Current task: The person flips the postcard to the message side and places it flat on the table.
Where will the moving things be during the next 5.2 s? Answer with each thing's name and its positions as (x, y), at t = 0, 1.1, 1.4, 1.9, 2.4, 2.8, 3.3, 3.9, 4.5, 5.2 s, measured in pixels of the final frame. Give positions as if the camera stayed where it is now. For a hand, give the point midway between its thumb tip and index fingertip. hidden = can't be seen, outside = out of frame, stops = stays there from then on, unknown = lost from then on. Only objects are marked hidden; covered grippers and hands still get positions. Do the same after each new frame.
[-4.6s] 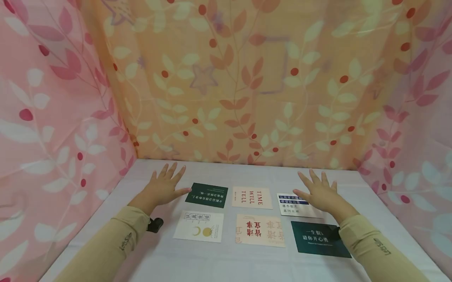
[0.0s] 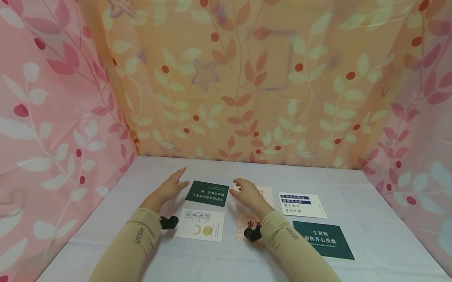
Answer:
left hand: (186, 175) (182, 184) (183, 185) (186, 186) (187, 184) (187, 185) (187, 186) (186, 189) (186, 191) (189, 191)
right hand: (230, 186) (226, 193) (224, 195) (222, 195) (221, 196) (221, 196) (221, 196) (222, 196) (227, 192) (228, 193)

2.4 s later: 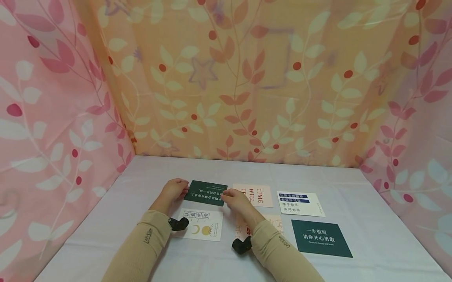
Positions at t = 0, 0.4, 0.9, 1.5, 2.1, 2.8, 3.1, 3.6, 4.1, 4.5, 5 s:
right hand: (220, 196) (220, 196) (220, 196) (221, 196) (225, 192) stops

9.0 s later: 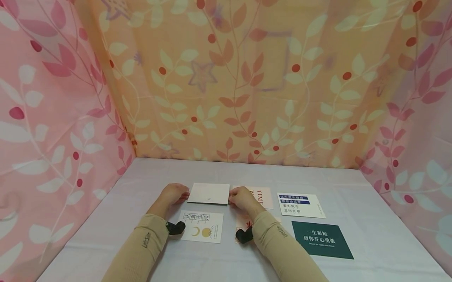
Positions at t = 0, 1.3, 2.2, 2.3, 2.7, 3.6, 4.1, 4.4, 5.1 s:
left hand: (186, 191) (184, 190) (194, 186) (196, 186) (202, 186) (222, 189) (228, 189) stops
right hand: (227, 199) (227, 197) (233, 194) (234, 194) (238, 194) (258, 192) (267, 190) (270, 191) (270, 195)

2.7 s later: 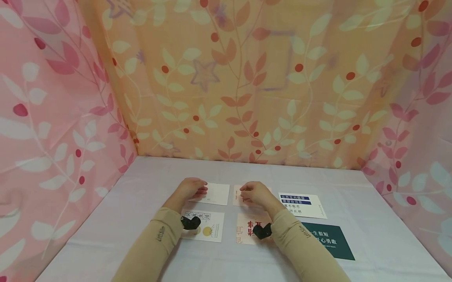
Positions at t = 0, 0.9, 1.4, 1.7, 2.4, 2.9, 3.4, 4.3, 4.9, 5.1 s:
left hand: (203, 185) (223, 188) (229, 188) (230, 189) (231, 190) (232, 189) (231, 189) (232, 191) stops
right hand: (240, 193) (259, 191) (268, 190) (271, 191) stops

